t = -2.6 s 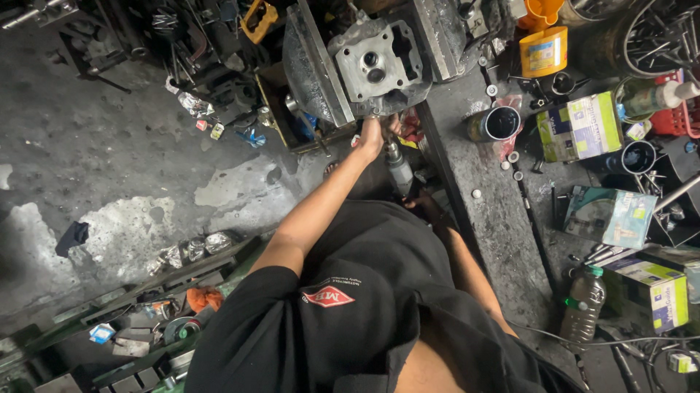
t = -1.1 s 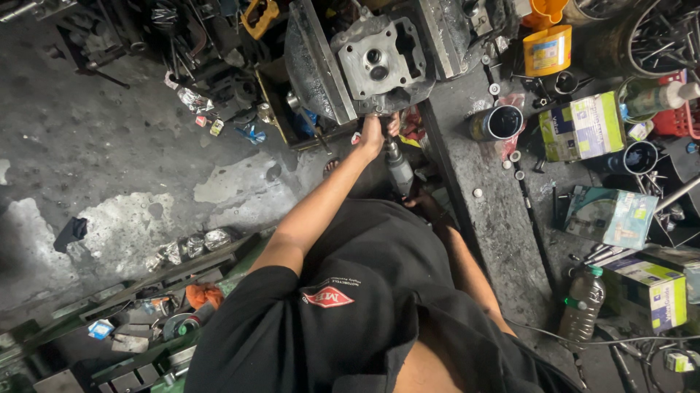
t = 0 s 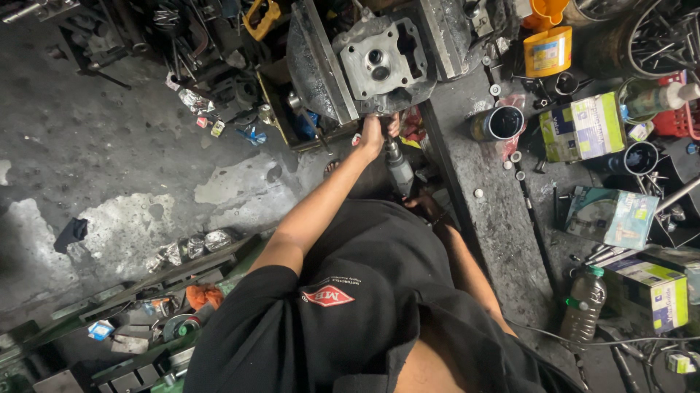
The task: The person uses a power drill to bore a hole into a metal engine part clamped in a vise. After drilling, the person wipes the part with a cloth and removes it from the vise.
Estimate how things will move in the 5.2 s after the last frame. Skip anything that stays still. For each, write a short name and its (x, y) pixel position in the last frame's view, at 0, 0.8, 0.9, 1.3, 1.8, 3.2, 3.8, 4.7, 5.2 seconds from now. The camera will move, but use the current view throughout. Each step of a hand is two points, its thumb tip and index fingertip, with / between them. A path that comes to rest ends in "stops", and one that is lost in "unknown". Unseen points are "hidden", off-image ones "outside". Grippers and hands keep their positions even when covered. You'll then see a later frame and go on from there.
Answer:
left hand: (388, 104)/(397, 115) (388, 105)/(397, 114) (388, 104)/(397, 114) (388, 103)/(398, 113) (390, 101)/(398, 113) (393, 101)/(395, 114) (379, 102)/(398, 115) (377, 106)/(392, 119) (403, 170)/(398, 152)

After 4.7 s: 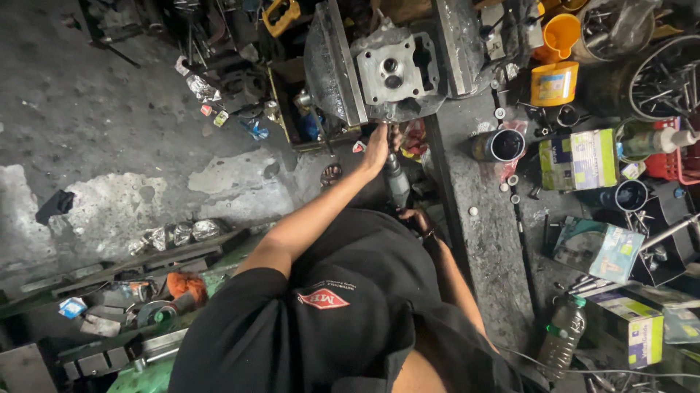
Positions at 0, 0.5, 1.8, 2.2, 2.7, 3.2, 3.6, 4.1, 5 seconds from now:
left hand: (386, 113)/(399, 128) (403, 179)/(400, 162) (399, 176)/(394, 162) (398, 175)/(390, 155) (397, 176)/(389, 156) (396, 175)/(390, 157) (396, 176)/(389, 156) (396, 177)/(387, 160) (395, 177)/(383, 158)
right hand: (391, 209)/(385, 208) (391, 207)/(383, 206) (376, 199)/(391, 201) (386, 191)/(390, 193) (384, 194)/(403, 181) (386, 195)/(404, 181) (387, 197)/(403, 183) (387, 196)/(401, 191) (391, 197)/(400, 196)

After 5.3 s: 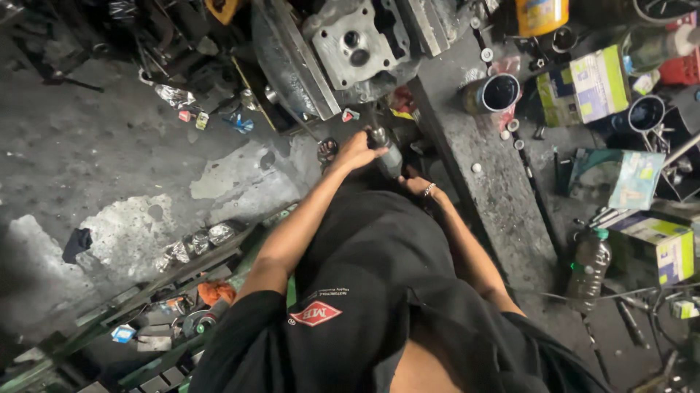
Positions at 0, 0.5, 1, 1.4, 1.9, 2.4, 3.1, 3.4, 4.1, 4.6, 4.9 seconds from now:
left hand: (386, 151)/(376, 137) (386, 150)/(374, 138) (389, 149)/(380, 133) (397, 144)/(390, 145) (396, 145)/(385, 146) (396, 145)/(389, 145) (391, 145)/(381, 147) (393, 146)/(387, 142) (388, 151)/(382, 146) (393, 149)/(394, 149) (396, 148)/(391, 148)
right hand: (387, 170)/(396, 164) (391, 174)/(395, 167) (392, 173)/(404, 159) (393, 176)/(401, 158) (519, 127)/(531, 97) (632, 125)/(657, 115) (631, 118)/(657, 104) (404, 125)/(409, 91) (364, 105)/(358, 66) (359, 95)/(357, 52) (405, 127)/(412, 115)

